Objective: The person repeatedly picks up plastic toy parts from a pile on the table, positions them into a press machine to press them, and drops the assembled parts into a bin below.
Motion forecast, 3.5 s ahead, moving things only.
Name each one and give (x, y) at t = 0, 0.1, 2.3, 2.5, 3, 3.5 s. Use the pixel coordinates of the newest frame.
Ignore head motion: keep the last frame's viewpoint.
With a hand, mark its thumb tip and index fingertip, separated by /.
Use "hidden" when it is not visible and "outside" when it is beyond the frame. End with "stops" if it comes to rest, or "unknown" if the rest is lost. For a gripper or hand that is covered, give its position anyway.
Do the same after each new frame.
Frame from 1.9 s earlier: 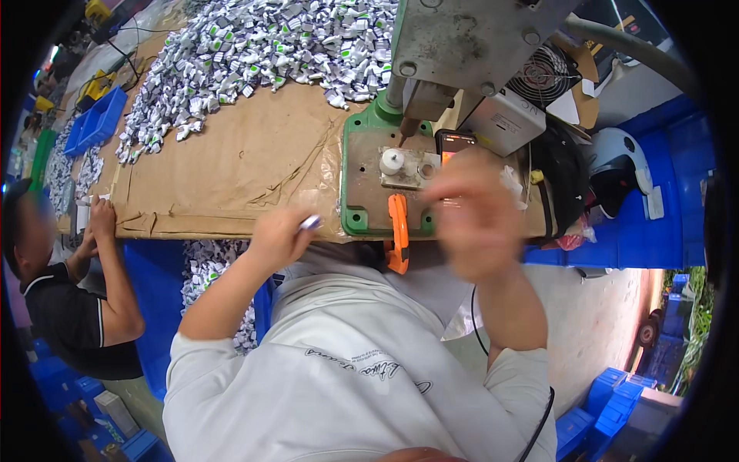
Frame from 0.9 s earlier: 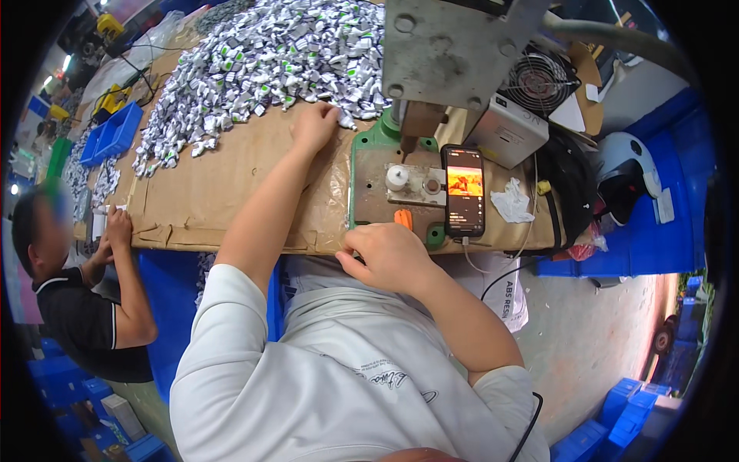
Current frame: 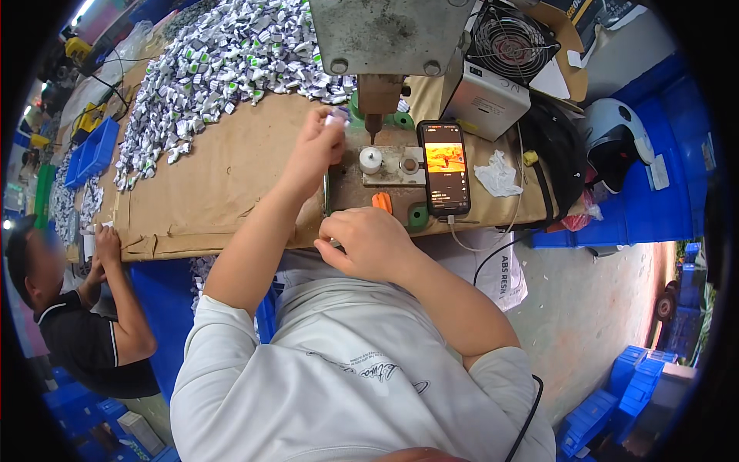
white and purple toy part: (336, 118) (349, 130) (369, 156) (299, 236) hidden hidden
left hand: (336, 114)/(336, 116) (354, 130)/(352, 129) (375, 165)/(364, 157) (301, 238)/(302, 224) (252, 222)/(249, 219) (323, 86)/(320, 103)

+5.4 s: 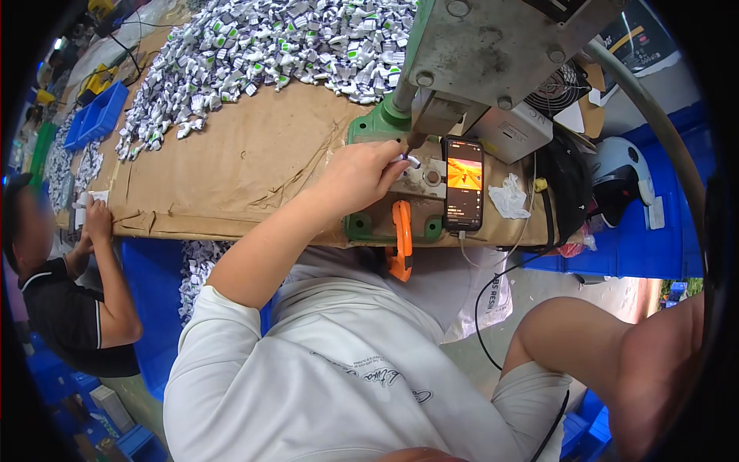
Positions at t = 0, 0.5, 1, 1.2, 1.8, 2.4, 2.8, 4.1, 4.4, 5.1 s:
white and purple toy part: (408, 161) (403, 164) (384, 183) (306, 262) hidden hidden hidden hidden hidden hidden
white and purple toy part: hidden hidden hidden hidden hidden (344, 103) (366, 170) (408, 160) (408, 160) (402, 160)
left hand: (407, 166)/(395, 161) (408, 177)/(391, 161) (377, 198)/(372, 184) (296, 261)/(300, 248) (311, 134)/(316, 113) (336, 101)/(336, 93) (355, 160)/(366, 162) (405, 163)/(390, 162) (404, 166)/(392, 161) (405, 174)/(393, 160)

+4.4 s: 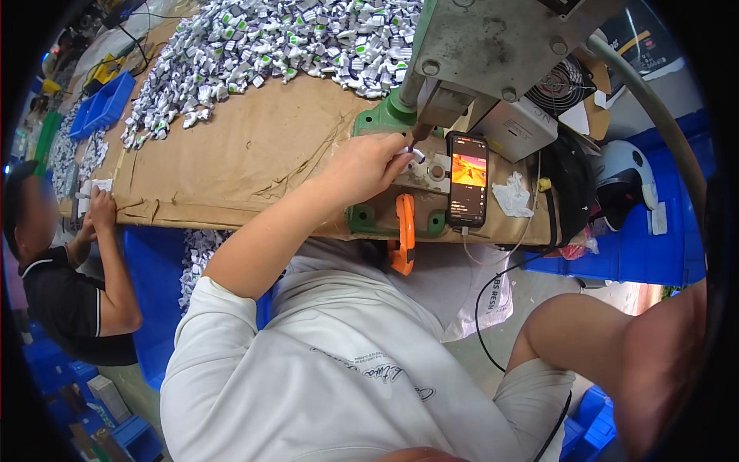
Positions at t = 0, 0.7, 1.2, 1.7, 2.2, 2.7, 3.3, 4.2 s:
handful of white toy parts: hidden hidden hidden hidden (306, 69) (305, 84) (294, 100) (294, 100)
left hand: (409, 159)/(396, 155) (410, 168)/(398, 154) (240, 260)/(235, 251) (304, 75)/(293, 48) (311, 77)/(303, 51) (312, 80)/(301, 61) (270, 101)/(272, 90) (384, 184)/(388, 174)

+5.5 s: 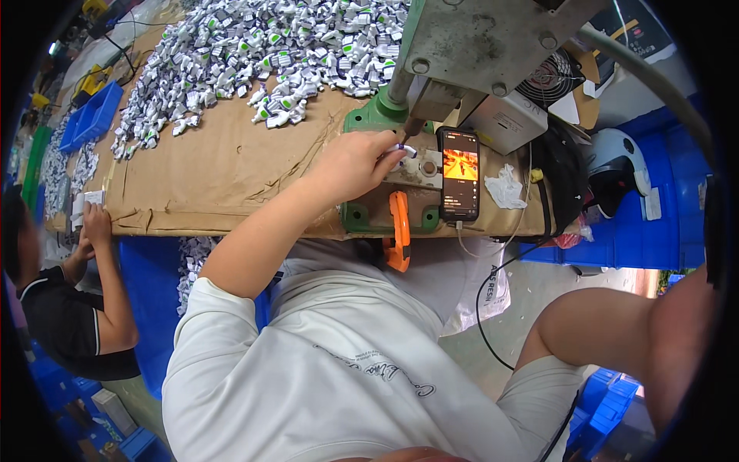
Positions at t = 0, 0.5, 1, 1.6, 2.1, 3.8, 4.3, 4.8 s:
white and purple toy part: (404, 150) (399, 154) (354, 166) hidden hidden hidden hidden hidden
white and purple toy part: (276, 120) (276, 120) (276, 120) (276, 120) (278, 134) (405, 150) (401, 154) (351, 164)
left hand: (401, 154)/(388, 153) (401, 169)/(395, 151) (351, 173)/(347, 164) (268, 152)/(264, 146) (282, 145)/(269, 141) (402, 155)/(387, 155) (403, 165)/(388, 156) (346, 172)/(347, 160)

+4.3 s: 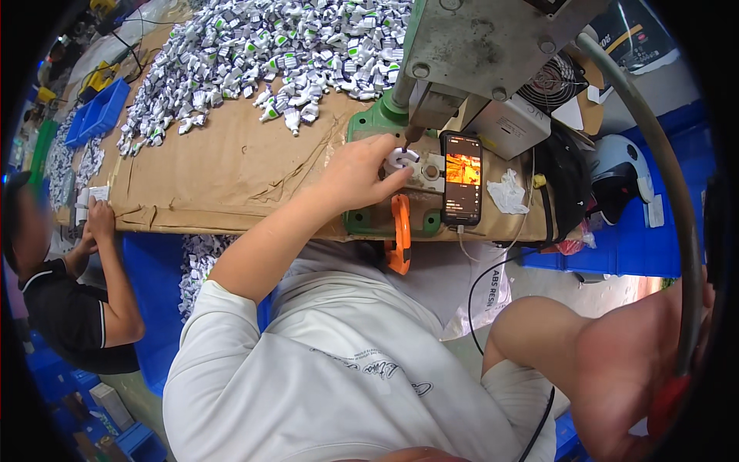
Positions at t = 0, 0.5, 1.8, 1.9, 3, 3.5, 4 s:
white and purple toy part: (403, 157) (354, 166) hidden hidden hidden hidden hidden
white and purple toy part: (293, 121) (293, 121) (329, 143) (337, 140) (403, 154) (406, 156) (357, 197)
left hand: (405, 168)/(391, 159) (349, 174)/(350, 162) (330, 148)/(318, 144) (337, 145)/(325, 143) (407, 158)/(392, 157) (404, 160)/(392, 157) (350, 199)/(352, 185)

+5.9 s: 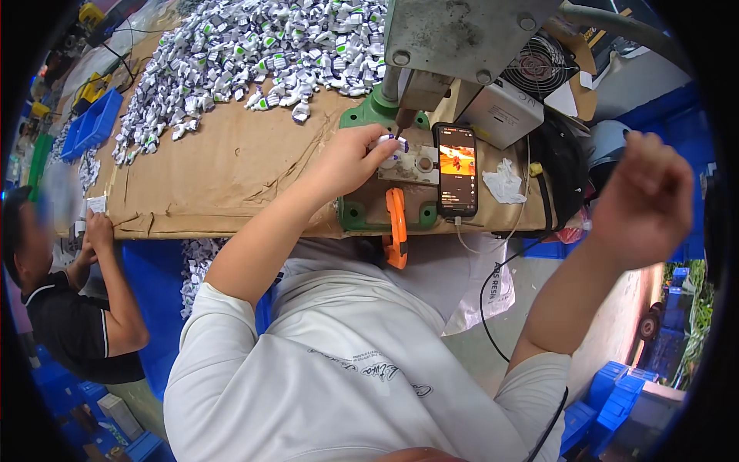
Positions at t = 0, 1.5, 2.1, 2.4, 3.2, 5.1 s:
metal press lever with red grip: (637, 32) (642, 32) (615, 18) (615, 18) hidden hidden
white and purple toy part: (391, 144) (360, 166) hidden hidden hidden hidden
white and purple toy part: (300, 112) (300, 112) (300, 112) (300, 111) (317, 115) (396, 147)
left hand: (393, 143)/(386, 149) (355, 179)/(355, 164) (247, 223)/(243, 221) (302, 121)/(286, 118) (310, 118)/(304, 113) (396, 149)/(384, 149)

